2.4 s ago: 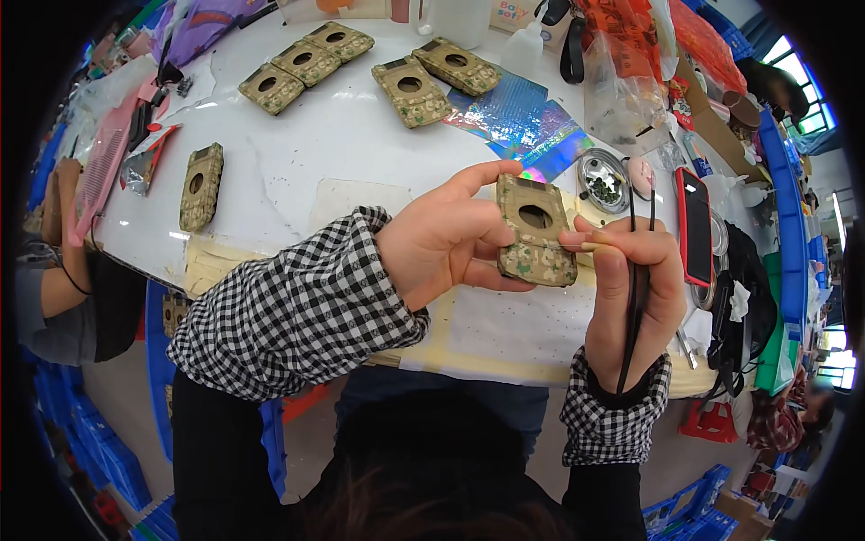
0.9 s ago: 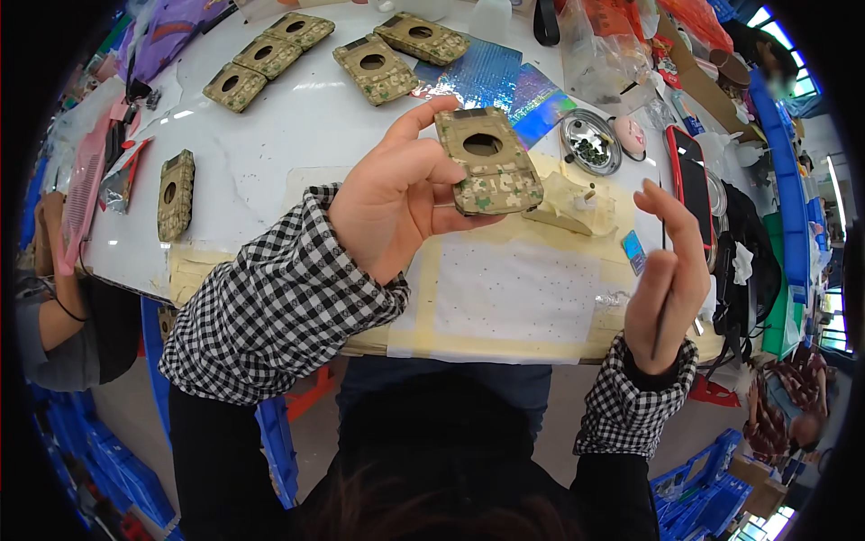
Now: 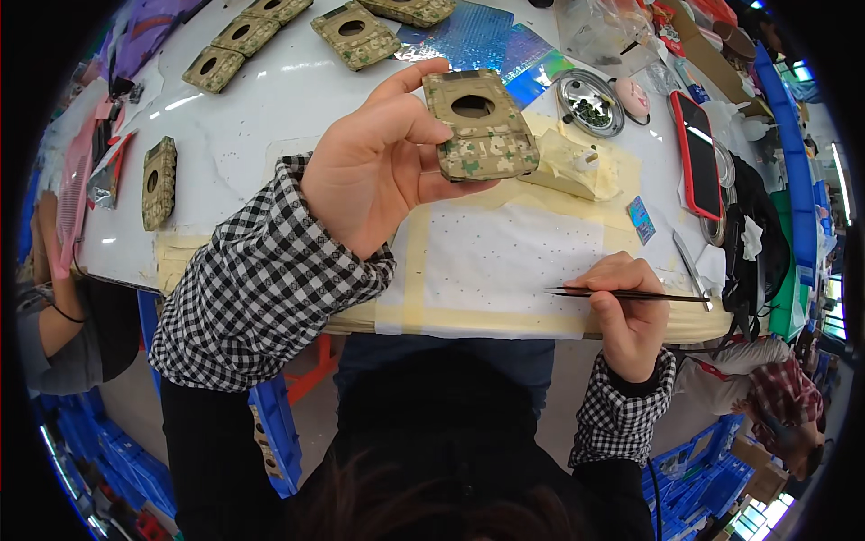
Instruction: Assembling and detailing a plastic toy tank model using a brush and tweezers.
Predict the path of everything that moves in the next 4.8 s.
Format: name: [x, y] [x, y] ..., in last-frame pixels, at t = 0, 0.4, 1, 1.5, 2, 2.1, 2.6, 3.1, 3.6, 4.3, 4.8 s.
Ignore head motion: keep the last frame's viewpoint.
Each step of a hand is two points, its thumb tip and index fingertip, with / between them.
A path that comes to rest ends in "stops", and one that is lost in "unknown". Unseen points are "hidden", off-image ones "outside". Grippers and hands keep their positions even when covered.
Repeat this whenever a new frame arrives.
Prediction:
camouflage toy tank hull: [478, 124] [479, 126] [480, 128] [481, 130] [480, 130] [479, 129] [479, 130] [481, 131] [482, 132] [502, 158] [503, 163]
black tweezers: [631, 295] [632, 299] [640, 322] [637, 320] [638, 319] [638, 319] [640, 314] [641, 314] [643, 314] [649, 193] [625, 190]
right hand: [588, 294]/[595, 286] [591, 299]/[595, 293] [607, 312]/[607, 309] [605, 311]/[604, 311] [607, 312]/[605, 309] [608, 311]/[606, 308] [610, 302]/[608, 307] unknown

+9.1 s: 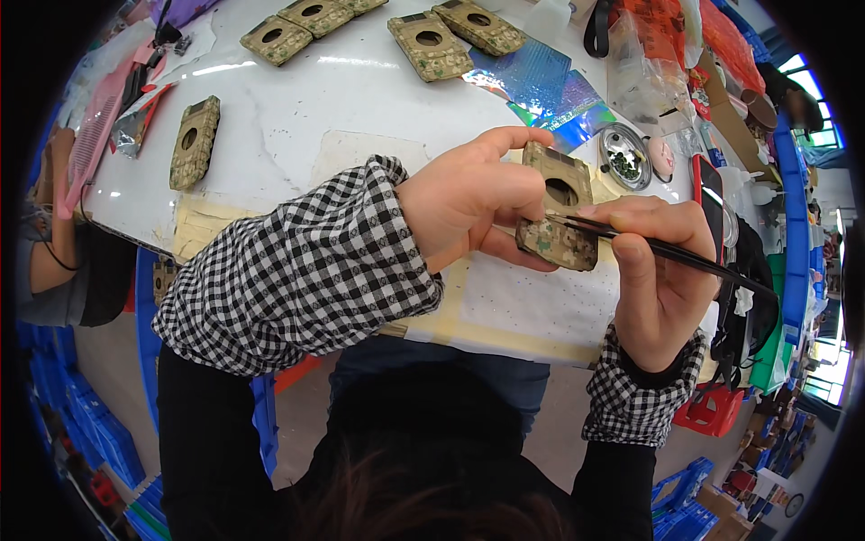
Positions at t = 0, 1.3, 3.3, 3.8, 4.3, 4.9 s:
camouflage toy tank hull: [558, 206] [559, 204] [552, 184] [551, 192] [547, 196] [552, 202]
black tweezers: [662, 249] [695, 255] hidden [724, 310] [664, 265] [704, 293]
thin glue applicator with tan handle: hidden hidden [629, 214] [629, 214] [629, 214] [678, 232]
left hand: [540, 200]/[551, 148] [541, 199]/[552, 144] [531, 173]/[547, 127] [533, 190]/[533, 138] [535, 191]/[532, 142] [545, 193]/[535, 148]
right hand: [606, 240]/[615, 222] [683, 253]/[669, 227] unknown

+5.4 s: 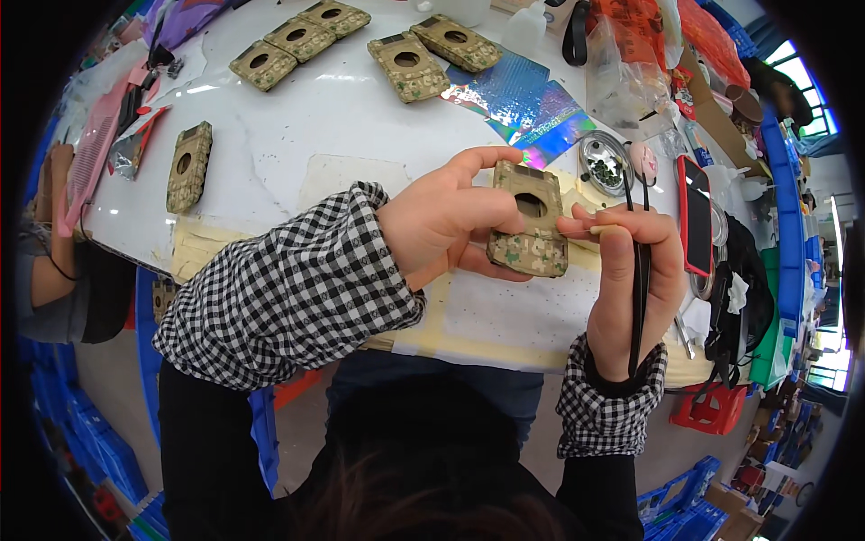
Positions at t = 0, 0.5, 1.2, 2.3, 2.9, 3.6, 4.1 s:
black tweezers: [639, 270] [636, 268] [647, 266] [624, 305] stops
thin glue applicator with tan handle: [592, 230] [587, 230] [620, 213] [610, 224] stops
left hand: [520, 214]/[522, 165] [518, 213]/[520, 164] [518, 211]/[516, 158] [502, 202]/[511, 155] stops
right hand: [608, 230]/[603, 220] [602, 230]/[597, 219] [631, 214]/[643, 213] [591, 299]/[595, 293] [604, 299]/[602, 296] stops

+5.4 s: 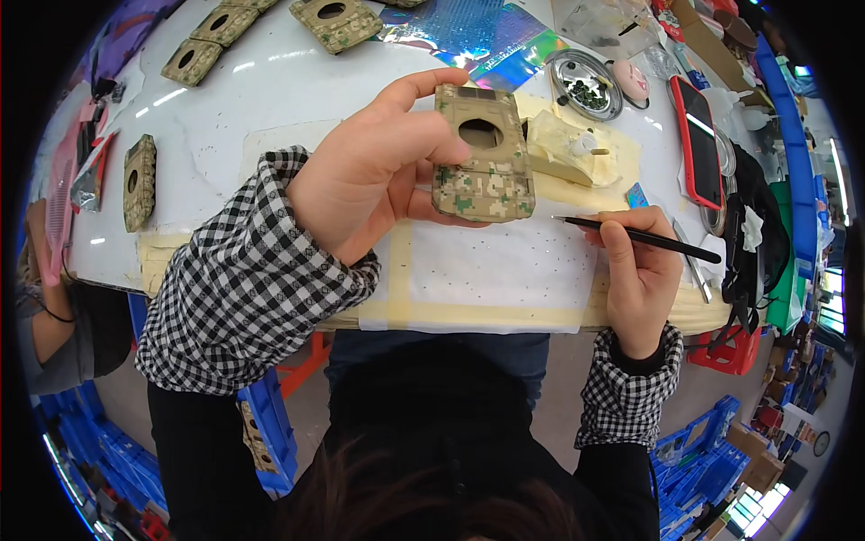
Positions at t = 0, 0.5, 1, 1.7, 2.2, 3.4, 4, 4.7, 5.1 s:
black tweezers: [639, 237] [641, 238] [644, 239] [680, 237] [650, 199] [644, 204] stops
left hand: [459, 138]/[469, 83] [457, 139]/[470, 86] [456, 139]/[467, 83] [460, 139]/[469, 86] [476, 154]/[467, 94] [482, 161]/[479, 90] [485, 162]/[477, 87] [481, 164]/[478, 90] [478, 172]/[477, 87]
right hand: [605, 225]/[604, 222] [606, 228]/[603, 223] [611, 227]/[608, 224] [646, 230]/[650, 213] [565, 197]/[573, 174] [556, 205]/[566, 177] [562, 207]/[572, 171] [570, 209]/[580, 177] unknown

